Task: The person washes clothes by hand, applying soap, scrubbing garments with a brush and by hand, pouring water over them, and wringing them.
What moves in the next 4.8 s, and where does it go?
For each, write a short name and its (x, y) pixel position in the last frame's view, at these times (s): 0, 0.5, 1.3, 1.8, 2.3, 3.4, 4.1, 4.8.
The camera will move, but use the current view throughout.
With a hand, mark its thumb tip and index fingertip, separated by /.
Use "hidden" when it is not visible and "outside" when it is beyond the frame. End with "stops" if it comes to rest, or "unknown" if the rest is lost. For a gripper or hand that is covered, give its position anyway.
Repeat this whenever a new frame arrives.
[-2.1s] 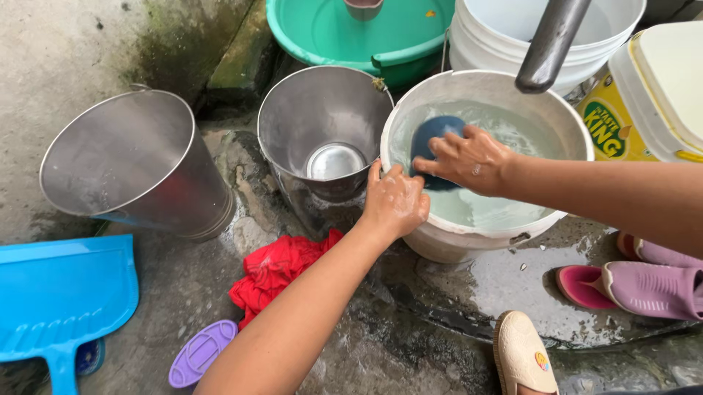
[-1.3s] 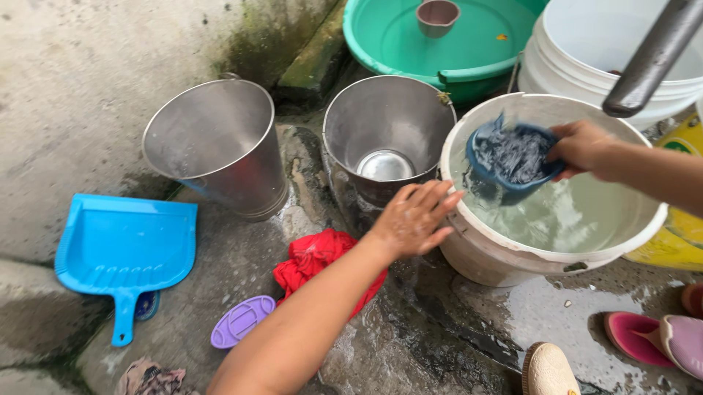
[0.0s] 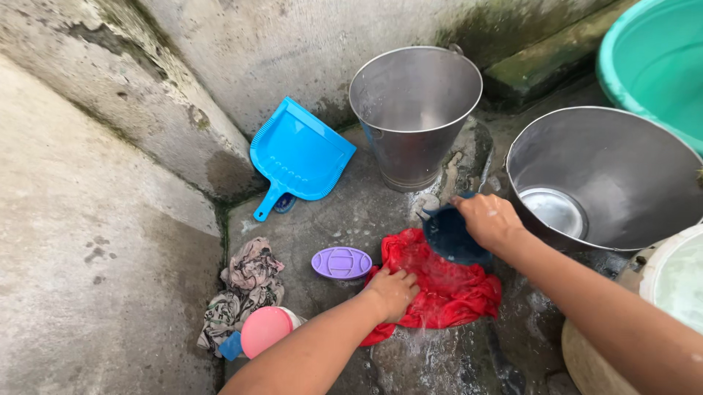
dark blue plastic mug: (456, 234) (382, 245) (350, 211) stops
red garment: (437, 287) (407, 290) (410, 294) (418, 290) (420, 278) (399, 295) (395, 299) (403, 307)
left hand: (402, 309)/(416, 287) (435, 299)/(423, 275) (418, 279)/(417, 288) (398, 313)/(381, 293) (399, 270)/(409, 273) (383, 282)/(385, 292) (377, 270)/(374, 273) (387, 288)/(391, 299)
right hand: (476, 214)/(452, 199) (411, 253)/(407, 237) (390, 217)/(396, 214) (452, 263)/(451, 256) (414, 269)/(417, 274) (392, 276)/(400, 277) (390, 270)/(391, 278) (401, 285)/(406, 298)

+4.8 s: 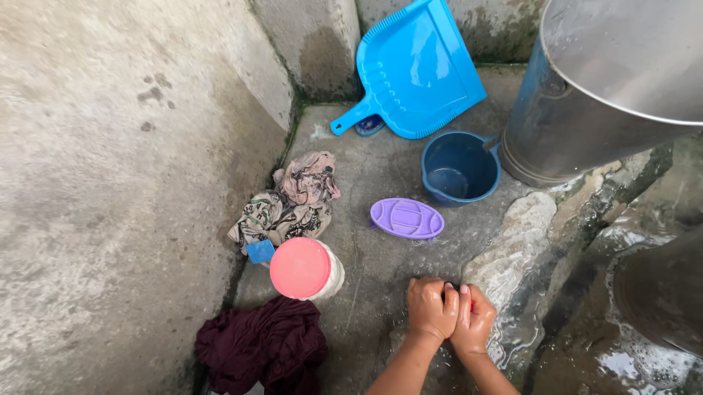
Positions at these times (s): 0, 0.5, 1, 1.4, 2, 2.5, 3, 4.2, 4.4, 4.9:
red garment: (455, 311) (460, 325) (476, 356) (494, 347) (505, 340) (311, 192) (256, 183) (257, 191) stops
blue soap bar: (260, 251) (260, 251) (260, 251) (260, 251) (260, 251) (260, 251) (260, 251) (292, 193) (310, 133) (448, 73)
left hand: (450, 283)/(446, 294) (432, 266)/(455, 252) (433, 279)/(459, 298) (453, 281)/(457, 295) (471, 283)/(472, 297) (385, 189)/(383, 159) (296, 227)/(290, 179) (289, 197)/(275, 199) (301, 139)/(293, 143) (412, 58)/(412, 61)
right hand: (463, 285)/(460, 301) (471, 296)/(472, 289) (444, 331)/(454, 329) (509, 290)/(492, 319) (511, 291)/(487, 302) (432, 165)/(418, 166) (363, 216)/(366, 206) (333, 197)/(333, 197) (320, 153)/(321, 155) (467, 86)/(465, 94)

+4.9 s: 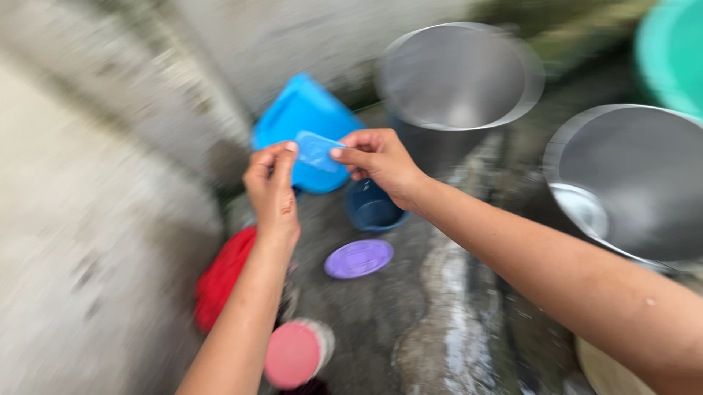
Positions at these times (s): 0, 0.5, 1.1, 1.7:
blue soap bar: (320, 151) outside hidden hidden
left hand: (294, 149)/(296, 149) outside unknown
right hand: (336, 152)/(338, 156) outside unknown

